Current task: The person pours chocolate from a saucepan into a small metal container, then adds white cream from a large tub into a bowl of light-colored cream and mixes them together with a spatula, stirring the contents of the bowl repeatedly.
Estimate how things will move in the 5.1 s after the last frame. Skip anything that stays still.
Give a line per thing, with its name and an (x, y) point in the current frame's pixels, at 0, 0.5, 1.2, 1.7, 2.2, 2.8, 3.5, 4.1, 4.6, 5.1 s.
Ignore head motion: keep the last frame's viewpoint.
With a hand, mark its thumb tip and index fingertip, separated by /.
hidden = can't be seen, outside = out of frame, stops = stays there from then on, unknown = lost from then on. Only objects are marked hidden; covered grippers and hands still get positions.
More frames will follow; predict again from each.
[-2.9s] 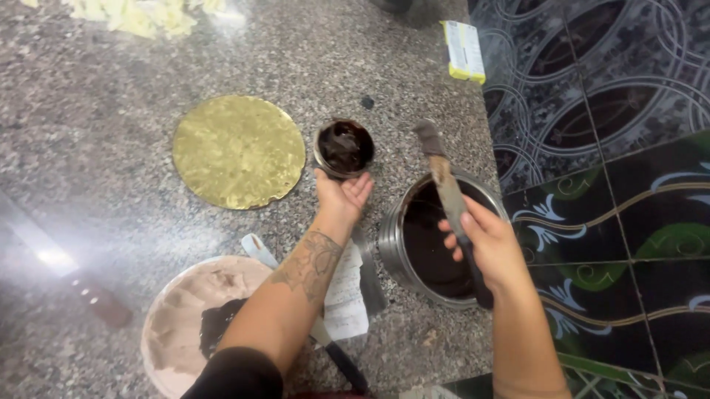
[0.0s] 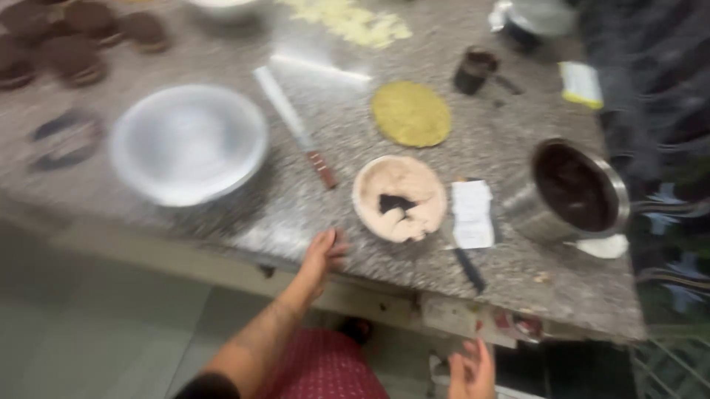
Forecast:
long black-handled palette knife: (457, 250) (457, 250) (457, 250) (457, 250) (457, 250) (457, 250) (459, 250) (456, 261) (479, 268) (457, 240)
dark checked cloth: (64, 139) (64, 139) (64, 139) (17, 121) (49, 139) (145, 119) stops
left hand: (330, 233)/(340, 232) (231, 274)/(292, 272) (21, 235)/(62, 232) outside (28, 165)/(107, 169) (352, 196)/(350, 202) (358, 193)/(351, 194) (347, 205)/(346, 180) (345, 222)/(342, 196) (376, 237)/(357, 185)

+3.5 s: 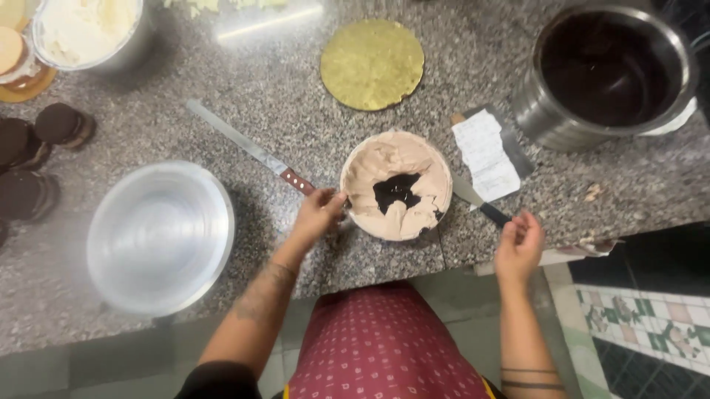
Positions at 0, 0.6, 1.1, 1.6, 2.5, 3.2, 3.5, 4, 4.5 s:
long black-handled palette knife: (479, 203) (479, 215) (503, 222) (448, 221) (389, 243) (413, 237) (402, 256) (426, 249) (407, 254)
bowl of light brown cream: (396, 186) (396, 186) (396, 186) (391, 187) (409, 211) (406, 212) (404, 213) (404, 197) (401, 205)
left hand: (345, 197)/(340, 196) (341, 209)/(329, 183) (346, 230)/(331, 204) (382, 235)/(341, 186) (401, 289)/(366, 219) (392, 292)/(374, 216) (390, 291)/(371, 211) (394, 268)/(370, 198) (389, 284)/(376, 214)
right hand: (509, 223)/(524, 212) (491, 237)/(500, 219) (504, 299)/(503, 288) (523, 286)/(525, 254) (449, 270)/(448, 251) (461, 271)/(461, 253) (448, 275)/(450, 255) (451, 282)/(449, 263) (446, 270)/(444, 253)

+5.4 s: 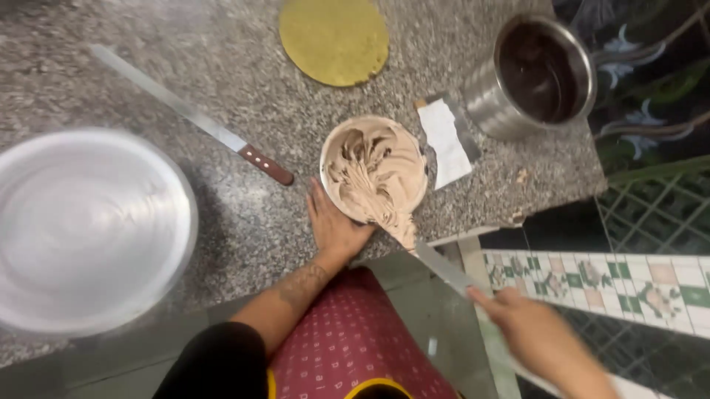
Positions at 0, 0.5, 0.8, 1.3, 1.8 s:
long black-handled palette knife: (435, 262) (423, 267) (414, 254) (398, 232) (416, 249)
right hand: (502, 316)/(462, 286) (464, 320)/(459, 302) (488, 311)/(473, 283) (445, 271)/(438, 254) (487, 321)/(453, 285)

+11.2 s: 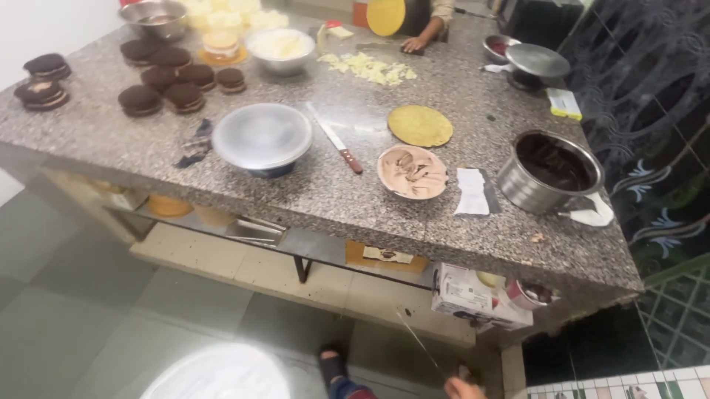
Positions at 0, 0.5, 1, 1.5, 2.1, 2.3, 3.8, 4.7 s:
long black-handled palette knife: (422, 344) (406, 293) (455, 213) (432, 180) (488, 179) (491, 189) hidden (361, 187)
large metal bowl of white cream: hidden hidden (294, 267) (339, 220) (363, 173) (365, 175) (317, 155) (336, 140)
right hand: (445, 381)/(443, 378) (418, 341)/(415, 341) (427, 244)/(416, 248) (399, 195)/(388, 199) (476, 223)/(477, 220) (467, 232)/(468, 229) unknown

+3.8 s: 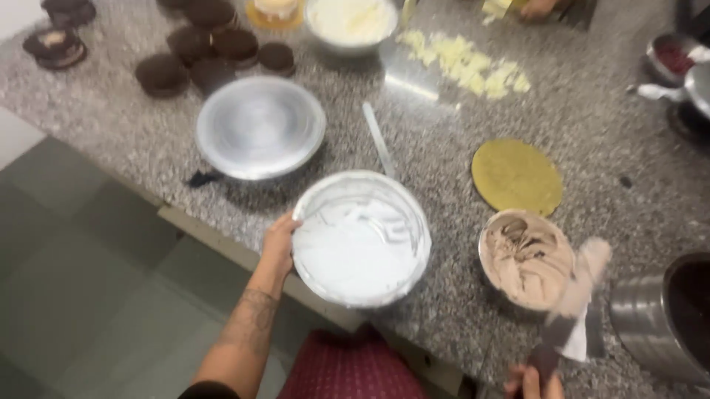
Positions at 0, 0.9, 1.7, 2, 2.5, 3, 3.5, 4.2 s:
long black-handled palette knife: hidden (411, 293) (392, 313) (495, 289) (586, 280) (408, 327) (426, 309) (398, 333)
large metal bowl of white cream: (361, 238) (391, 253) (401, 249) (386, 243) (378, 242) (398, 244) (392, 240) (402, 254)
left hand: (303, 223)/(307, 210) (343, 218)/(348, 211) (347, 218)/(352, 211) (319, 221)/(324, 215) (313, 224)/(320, 220) (356, 219)/(359, 211) (345, 223)/(346, 215) (356, 237)/(357, 228)

